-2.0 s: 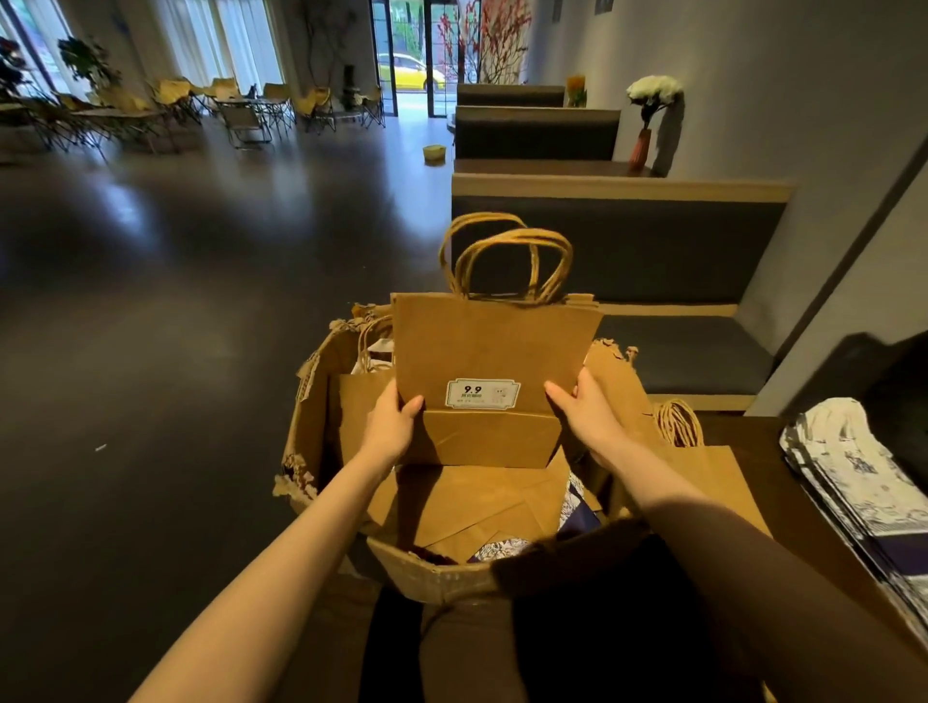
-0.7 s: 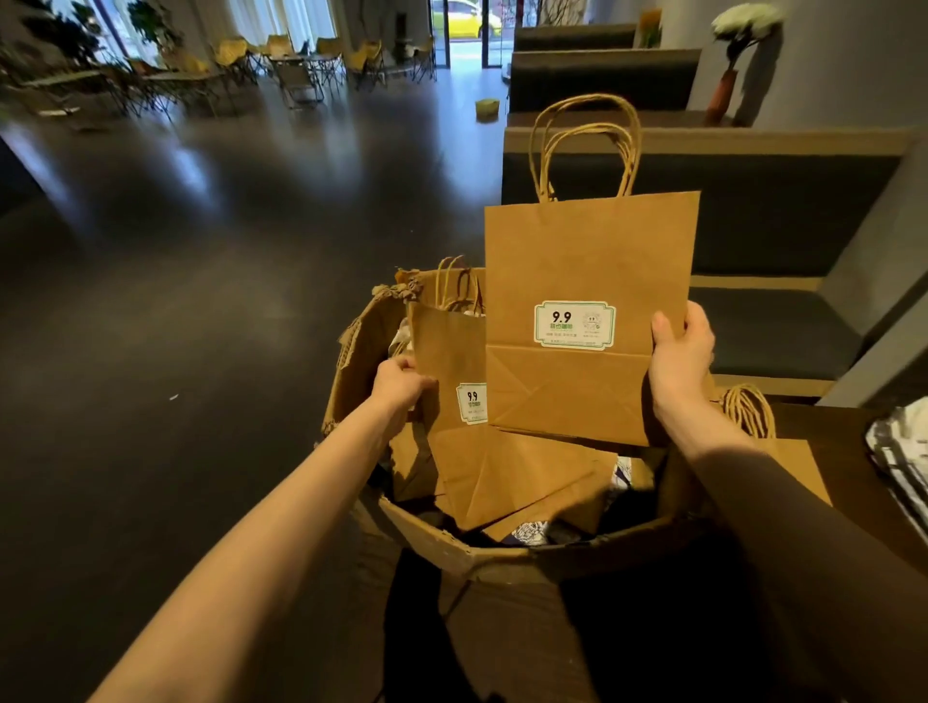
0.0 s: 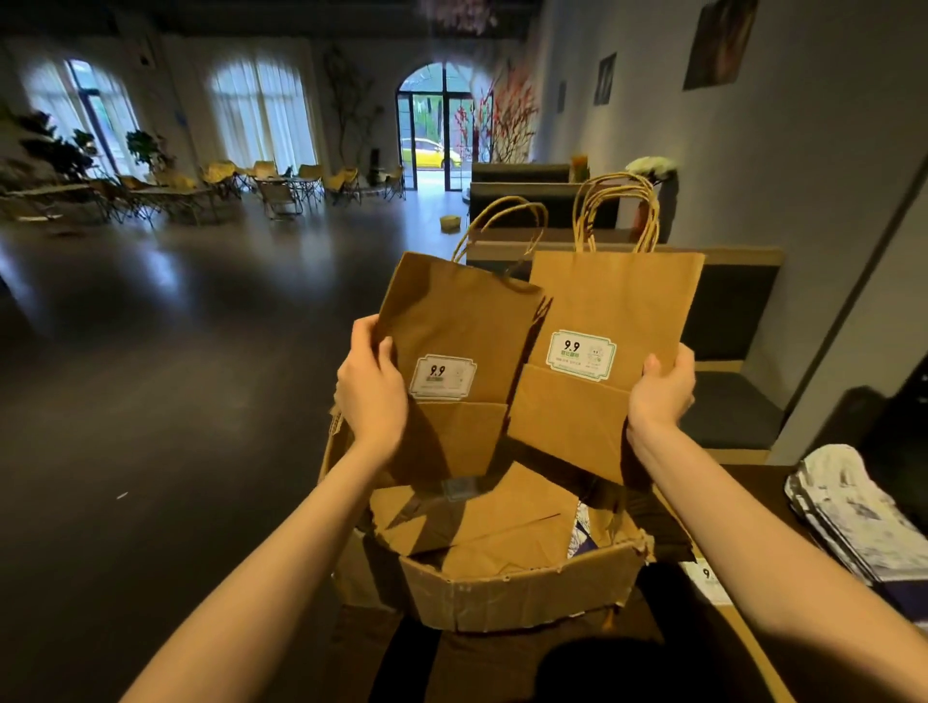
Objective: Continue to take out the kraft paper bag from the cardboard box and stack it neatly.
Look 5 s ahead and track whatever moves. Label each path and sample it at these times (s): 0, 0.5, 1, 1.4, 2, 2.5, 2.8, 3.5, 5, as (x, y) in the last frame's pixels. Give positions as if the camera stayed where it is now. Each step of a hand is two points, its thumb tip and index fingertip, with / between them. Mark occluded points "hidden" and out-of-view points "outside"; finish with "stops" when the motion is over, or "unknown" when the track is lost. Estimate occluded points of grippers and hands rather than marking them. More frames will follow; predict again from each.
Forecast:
stack of kraft paper bags: (602, 359) (500, 365) (488, 363) (456, 306) (538, 283) (580, 490) (544, 616) outside (493, 678)
left hand: (377, 334)/(378, 317) (403, 335)/(400, 327) (410, 325)/(406, 320) (375, 299)/(369, 297) (413, 335)/(382, 306) (438, 601)/(432, 575) outside outside (441, 398)/(450, 407)
right hand: (658, 354)/(662, 338) (597, 334)/(576, 336) (577, 325)/(563, 328) (515, 408)/(545, 420) (613, 428)/(642, 410) (710, 605)/(723, 561) outside/(689, 685) outside (550, 435)/(542, 435)

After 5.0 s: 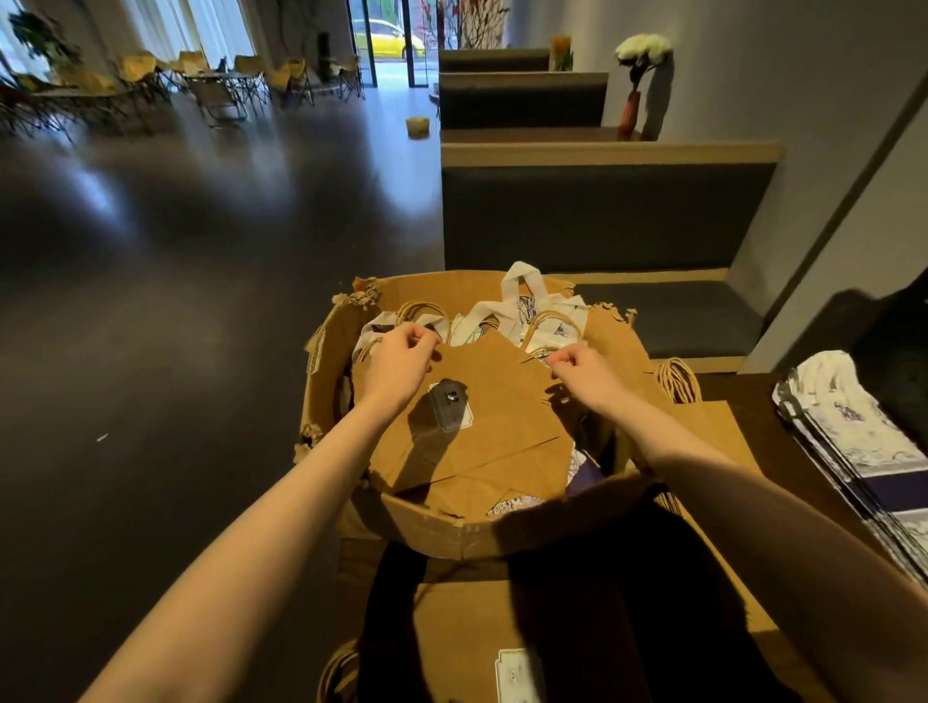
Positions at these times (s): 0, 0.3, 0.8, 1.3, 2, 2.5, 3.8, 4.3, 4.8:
bunch of kraft paper bags: (478, 420) (478, 420) (470, 415) (478, 407) (489, 337) (504, 293) (522, 273) (564, 203) (545, 218)
left hand: (429, 328)/(440, 337) (436, 326)/(446, 334) (425, 342)/(434, 347) (430, 347)/(430, 344) (432, 294)/(415, 287) (415, 263)/(402, 259) (408, 238)/(391, 196) (412, 284)/(432, 321) (388, 256)/(403, 241)
right hand: (551, 361)/(542, 362) (542, 384)/(546, 378) (504, 390)/(536, 364) (509, 379)/(530, 365) (552, 276)/(553, 246) (565, 279)/(576, 265) (574, 255)/(599, 203) (619, 222)/(659, 191) (655, 218)/(646, 216)

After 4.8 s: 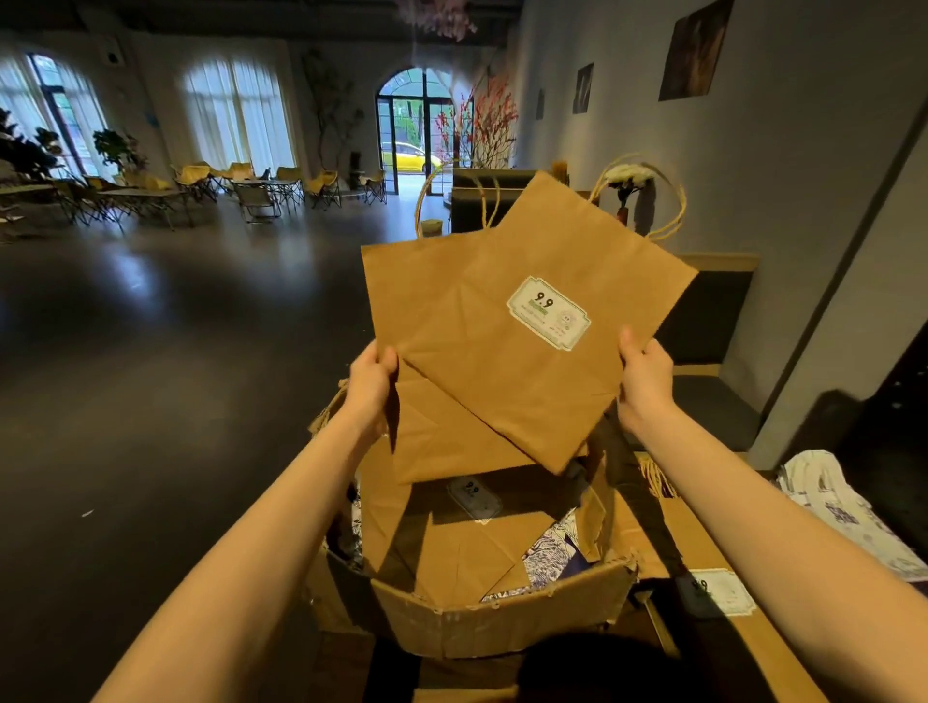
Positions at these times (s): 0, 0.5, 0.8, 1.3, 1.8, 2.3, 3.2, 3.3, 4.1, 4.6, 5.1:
bunch of kraft paper bags: (522, 326) (498, 362) (477, 369) (407, 389) (400, 398) (391, 388) (404, 275) (412, 285) (487, 401) (448, 388) (408, 377)
kraft paper bag: (478, 536) (478, 536) (478, 536) (478, 536) (453, 454) (451, 428) (658, 552) (654, 576) (654, 470) hidden hidden
left hand: (392, 349)/(406, 337) (404, 324)/(428, 340) (415, 365)/(405, 343) (360, 400)/(352, 382) (357, 413)/(346, 394) (350, 401)/(341, 386) (349, 303)/(340, 274) (357, 305)/(350, 276) (431, 350)/(438, 350) (382, 354)/(384, 353) (331, 377)/(343, 375)
right hand: (621, 326)/(614, 323) (569, 338)/(583, 322) (545, 344)/(551, 329) (534, 451)/(541, 441) (509, 486)/(539, 445) (521, 439)/(535, 416) (564, 342)/(560, 321) (560, 344)/(553, 325) (553, 314)/(557, 287) (556, 327)/(543, 300) (503, 470)/(506, 480)

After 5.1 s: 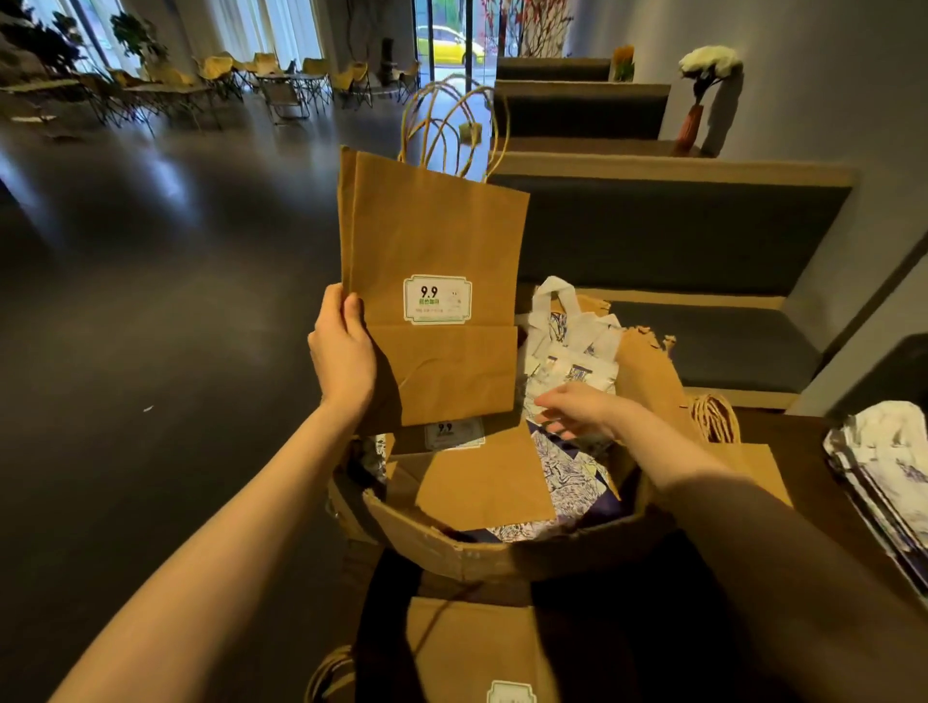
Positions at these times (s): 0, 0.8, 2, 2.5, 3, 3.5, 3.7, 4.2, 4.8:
bunch of kraft paper bags: (435, 297) (421, 305) (534, 293) (525, 279) (489, 196) (526, 170) (550, 174) (555, 225) (562, 417)
kraft paper bag: (467, 471) (465, 437) hidden hidden hidden hidden hidden hidden hidden
left hand: (348, 294)/(362, 292) (339, 311)/(350, 308) (417, 261)/(442, 262) (461, 280)/(442, 248) (435, 240)/(407, 220) (387, 208)/(359, 187) (390, 252)/(371, 227) (393, 325)/(404, 328) (381, 598)/(380, 556)
right hand: (535, 403)/(538, 414) (522, 414)/(517, 414) (635, 304)/(637, 283) (614, 271)/(629, 240) (508, 333)/(499, 350) (594, 291)/(623, 267) (640, 280)/(661, 262) (688, 332)/(692, 315) (704, 599)/(713, 558)

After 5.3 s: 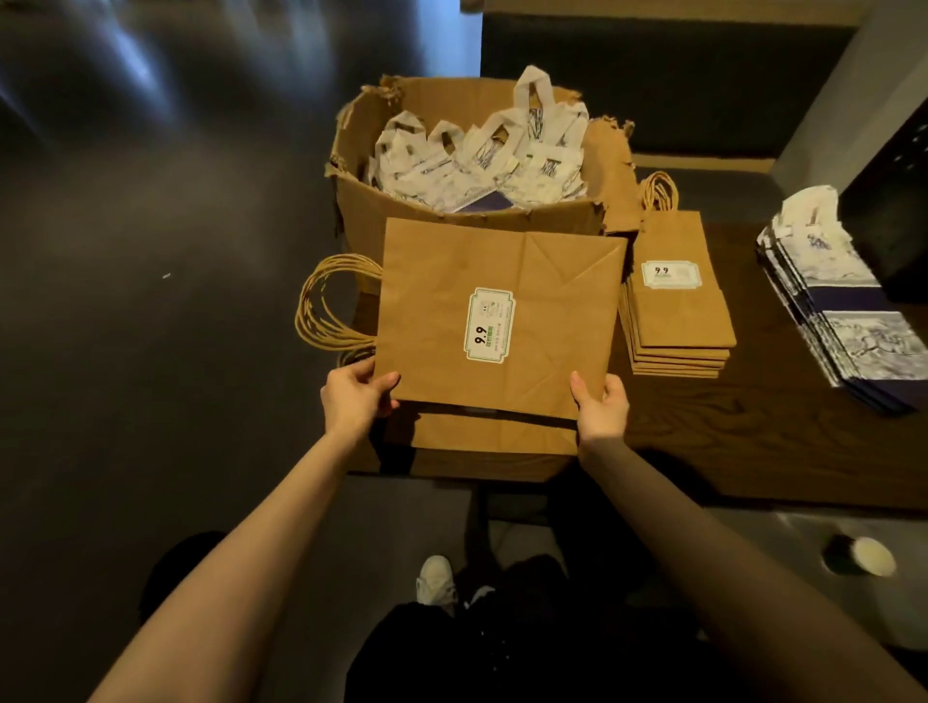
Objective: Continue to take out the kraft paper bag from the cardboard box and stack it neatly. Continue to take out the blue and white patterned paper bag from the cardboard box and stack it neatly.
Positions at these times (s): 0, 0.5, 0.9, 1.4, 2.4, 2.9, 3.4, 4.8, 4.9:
bunch of kraft paper bags: (496, 319) (489, 377) (484, 386) stops
blue and white patterned bags: (471, 191) (471, 191) (471, 191) (471, 191) (471, 191) (471, 191) (483, 143) outside outside
left hand: (393, 373)/(380, 354) (406, 412)/(397, 405) (401, 383)/(384, 388) (408, 190)/(415, 205) (442, 108)/(450, 118) (438, 128)/(450, 131) (431, 127)/(443, 132) (432, 115)/(434, 95) (430, 103)/(436, 97)
right hand: (574, 374)/(579, 374) (566, 409)/(574, 408) (583, 365)/(580, 363) (586, 173)/(575, 172) (523, 177)/(538, 178) (521, 197)/(560, 187) (495, 181)/(524, 179) (525, 77)/(526, 63) (505, 94)/(504, 80)

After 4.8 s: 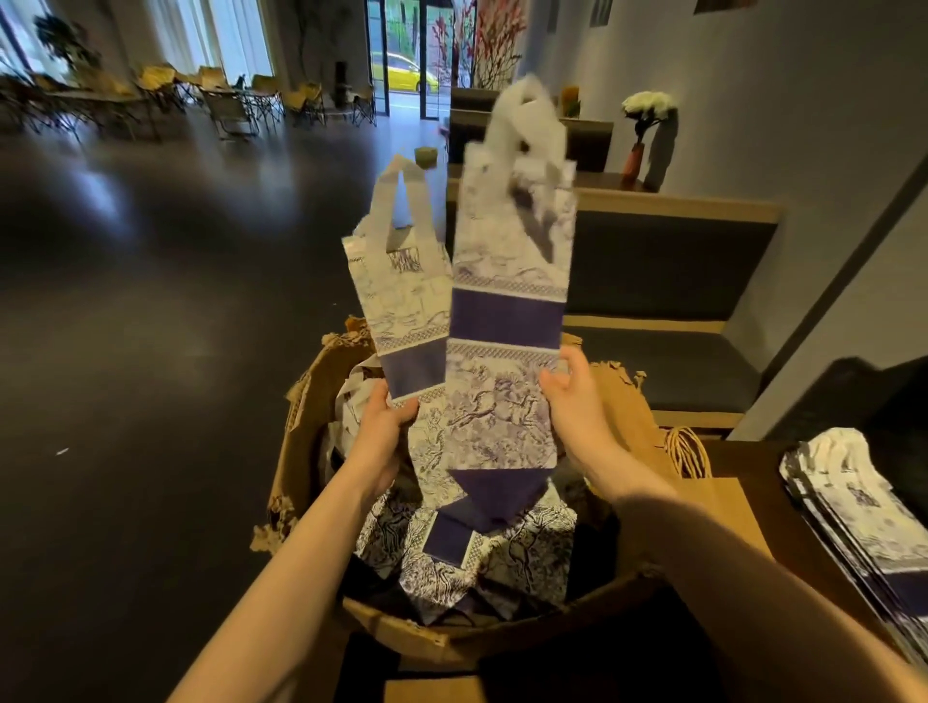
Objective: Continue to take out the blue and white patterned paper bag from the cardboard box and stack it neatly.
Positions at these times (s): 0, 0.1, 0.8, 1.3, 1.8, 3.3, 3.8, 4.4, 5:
blue and white patterned bags: (500, 341) (467, 361) (408, 367) (396, 375) (398, 382) (512, 302) (495, 293) (544, 352) (508, 386)
blue and white patterned bags: (486, 558) (486, 558) (486, 558) (492, 514) (501, 500) (620, 327) (603, 357) (586, 339) hidden
left hand: (416, 399)/(419, 373) (413, 387)/(421, 371) (388, 401)/(377, 368) (376, 406)/(371, 379) (377, 406)/(369, 385) (502, 338)/(500, 314) (518, 341)/(516, 311) (465, 314)/(460, 308) (441, 375)/(451, 355)
right hand: (538, 367)/(537, 350) (511, 382)/(509, 365) (521, 432)/(516, 429) (473, 468)/(494, 465) (467, 462)/(492, 457) (663, 303)/(666, 286) (616, 337)/(628, 310) (617, 301)/(605, 278) (530, 347)/(545, 324)

